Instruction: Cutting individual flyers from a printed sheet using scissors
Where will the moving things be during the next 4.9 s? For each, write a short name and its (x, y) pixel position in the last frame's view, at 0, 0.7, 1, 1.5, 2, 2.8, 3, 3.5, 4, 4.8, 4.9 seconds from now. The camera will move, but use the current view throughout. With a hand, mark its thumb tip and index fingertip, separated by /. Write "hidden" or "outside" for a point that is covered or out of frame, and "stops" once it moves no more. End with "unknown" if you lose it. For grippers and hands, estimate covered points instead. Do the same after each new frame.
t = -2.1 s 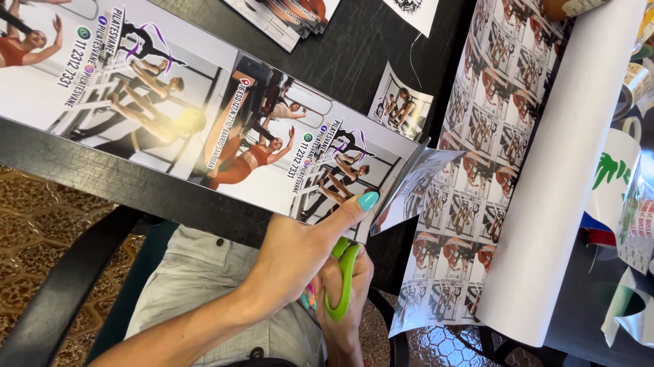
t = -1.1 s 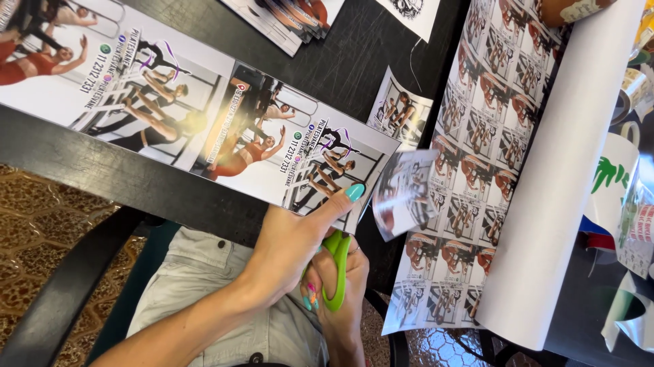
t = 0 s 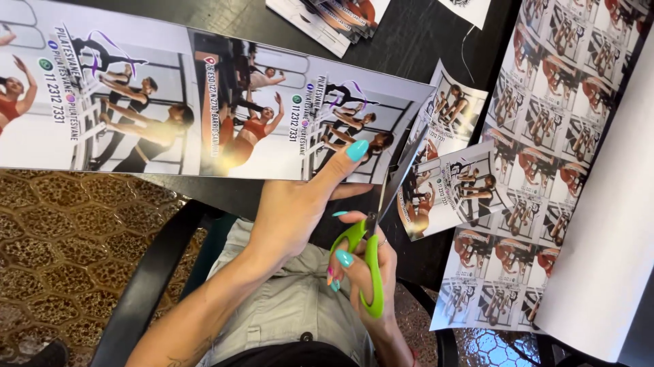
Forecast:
green-handled scissors: (372, 224) (372, 223) (371, 223) (372, 223) (372, 224) (372, 225) (371, 226) (396, 231) (392, 229) (386, 228) (384, 227)
printed strip of flyers: (204, 102) (205, 103) (205, 104) (204, 102) (204, 102) (202, 100) (202, 99) (233, 114) (229, 115) (225, 116) (223, 113)
left hand: (355, 151)/(346, 122) (358, 148)/(353, 131) (358, 148)/(352, 126) (356, 150)/(350, 120) (360, 149)/(350, 115) (362, 149)/(353, 117) (364, 150)/(353, 116) (384, 184)/(370, 155) (380, 181)/(373, 148) (377, 179)/(365, 150) (380, 180)/(370, 153)
right hand: (339, 250)/(341, 219) (341, 249)/(340, 221) (342, 249)/(339, 223) (346, 252)/(342, 225) (342, 240)/(342, 228) (341, 236)/(343, 227) (340, 236)/(343, 229) (359, 233)/(373, 251) (358, 229)/(376, 244) (353, 223)/(367, 263) (355, 221)/(375, 247)

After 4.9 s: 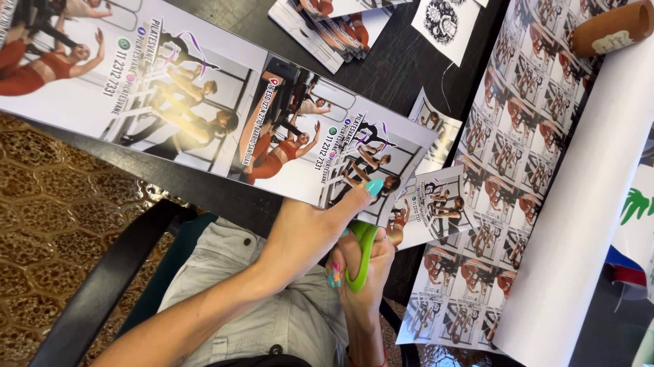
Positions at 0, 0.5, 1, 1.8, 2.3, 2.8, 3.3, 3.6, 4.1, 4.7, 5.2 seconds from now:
green-handled scissors: (365, 238) (372, 203) (435, 190) (342, 228) (342, 229) (343, 228) (341, 228) (340, 227) (339, 226) (342, 226) (352, 232)
printed strip of flyers: (220, 110) (130, 158) (172, 149) (279, 119) (277, 123) (278, 122) (271, 120) (270, 119) (266, 119) (263, 118) (239, 119)
left hand: (367, 189)/(357, 164) (297, 198)/(274, 160) (161, 179)/(155, 144) (321, 150)/(310, 124) (322, 154)/(318, 131) (326, 153)/(323, 134) (326, 154)/(320, 133) (325, 155)/(323, 137) (327, 154)/(321, 135) (333, 163)/(324, 144) (344, 178)/(339, 167)
right hand: (336, 230)/(354, 256) (357, 210)/(341, 183) (379, 187)/(417, 175) (306, 266)/(312, 222) (309, 261)/(312, 222) (310, 258)/(312, 224) (311, 257)/(310, 233) (310, 254)/(310, 235) (303, 247)/(310, 238) (306, 245)/(310, 229) (317, 225)/(319, 232)

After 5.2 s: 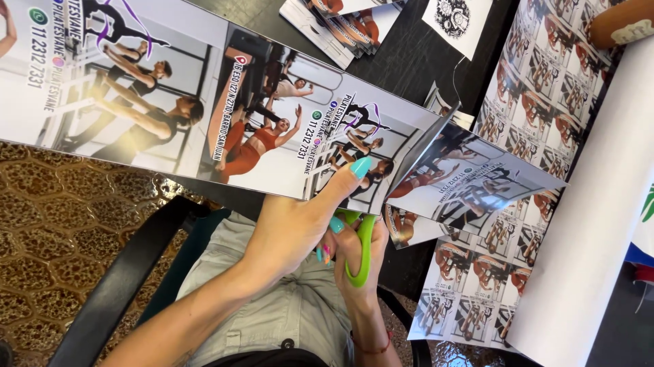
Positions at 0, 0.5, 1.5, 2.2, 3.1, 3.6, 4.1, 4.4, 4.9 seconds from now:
green-handled scissors: (366, 224) (362, 223) (353, 218) (359, 212) (347, 217) stops
printed strip of flyers: (255, 112) (213, 101) (195, 107) (178, 96) (183, 97) (178, 97) (181, 97) (177, 96) (173, 94)
cut Pilates flyer: hidden (447, 159) (407, 142) stops
left hand: (358, 170)/(353, 160) (351, 171)/(348, 142) (338, 164)/(332, 140) (325, 143)/(318, 123) (325, 141)/(327, 119) (322, 142)/(324, 120) stops
right hand: (331, 218)/(333, 224) (331, 222)/(330, 226) (323, 215)/(336, 235) (325, 237)/(324, 210) (309, 243)/(316, 217) (311, 243)/(314, 217) (312, 239)/(314, 221) (312, 237)/(314, 224) (310, 233)/(313, 225)

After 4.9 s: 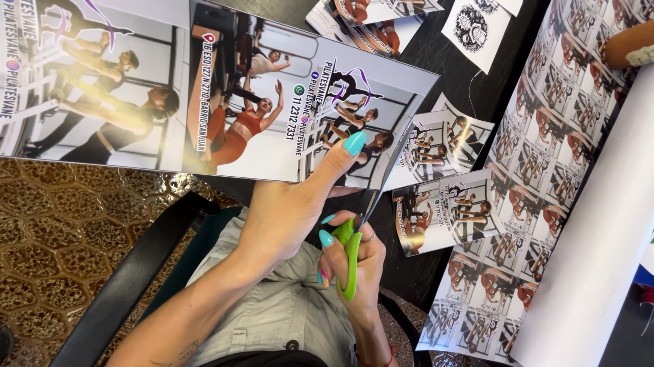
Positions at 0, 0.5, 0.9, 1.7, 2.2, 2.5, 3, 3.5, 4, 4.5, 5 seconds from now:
green-handled scissors: (359, 224) (357, 226) (376, 223) (371, 224) (368, 224) (368, 224) (453, 188) (349, 231) (352, 223) stops
printed strip of flyers: (209, 92) (208, 92) (223, 104) (220, 103) (218, 104) (218, 101) (234, 121) (336, 113) (366, 131) (362, 130) (362, 123)
left hand: (353, 146)/(344, 121) (356, 148)/(344, 121) (368, 169)/(363, 142) (366, 169)/(364, 152) (368, 167)/(368, 145) (361, 167)/(356, 143) (267, 142)/(264, 126) (331, 141)/(320, 115) (365, 158)/(338, 212) (365, 156)/(345, 211) (363, 160)/(358, 191)
right hand: (324, 234)/(328, 226) (325, 233)/(329, 228) (340, 228)/(351, 227) (340, 221)/(350, 241) (339, 222)/(357, 237) (339, 217)/(353, 229) (394, 185)/(432, 174) (311, 269)/(318, 227) (319, 252)/(326, 217) stops

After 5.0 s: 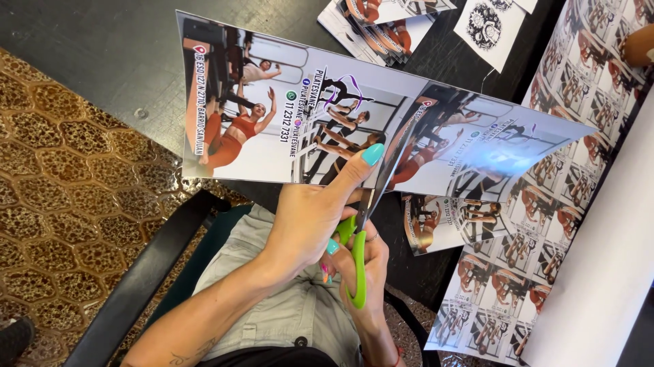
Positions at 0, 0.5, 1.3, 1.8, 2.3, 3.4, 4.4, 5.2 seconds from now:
green-handled scissors: (362, 222) (358, 222) (356, 223) (375, 213) (373, 210) (359, 217) stops
printed strip of flyers: (373, 124) (367, 124) (343, 119) (309, 127) (306, 127) (269, 108) (268, 107) (274, 103)
cut Pilates flyer: hidden hidden hidden (444, 148) (442, 145) (399, 116) stops
left hand: (373, 160)/(368, 191) (375, 158)/(342, 212) (365, 160)/(370, 159) (383, 177)/(370, 182) (377, 177)/(365, 197) (359, 147)/(351, 126) (357, 150)/(355, 154) (364, 152)/(353, 137)
right hand: (330, 248)/(333, 219) (325, 236)/(328, 223) (323, 237)/(325, 229) (343, 226)/(355, 226) (343, 216)/(353, 222) (320, 247)/(328, 219) (321, 240)/(327, 219) (326, 236)/(329, 223)

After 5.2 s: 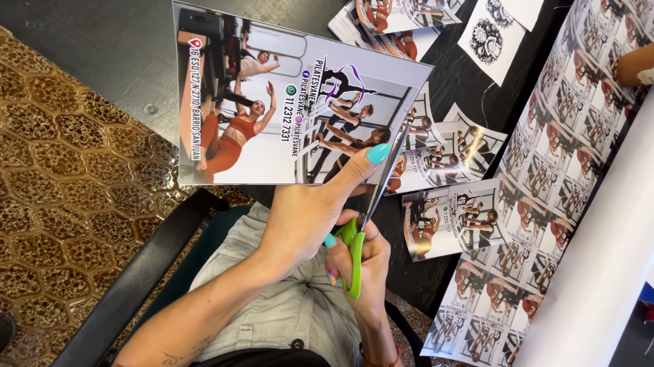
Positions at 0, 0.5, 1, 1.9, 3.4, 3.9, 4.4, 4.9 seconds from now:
green-handled scissors: (361, 224) (358, 224) (382, 214) (380, 211) (394, 170) (383, 205) (356, 221) (357, 219)
printed strip of flyers: (291, 105) (293, 105) (326, 127) (325, 125) (354, 91) (307, 45) (318, 73) (321, 71)
left hand: (378, 156)/(365, 142) (379, 154)/(353, 130) (388, 175)/(375, 158) (388, 176)/(371, 160) (348, 156)/(343, 171) (340, 138)/(335, 122) (344, 161)/(351, 133) (328, 158)/(345, 139)
right hand: (331, 238)/(334, 226) (329, 234)/(333, 227) (346, 232)/(367, 234) (346, 218)/(362, 228) (350, 170)/(381, 158) (351, 234)/(354, 191) (320, 249)/(327, 213) (319, 244)/(324, 215)

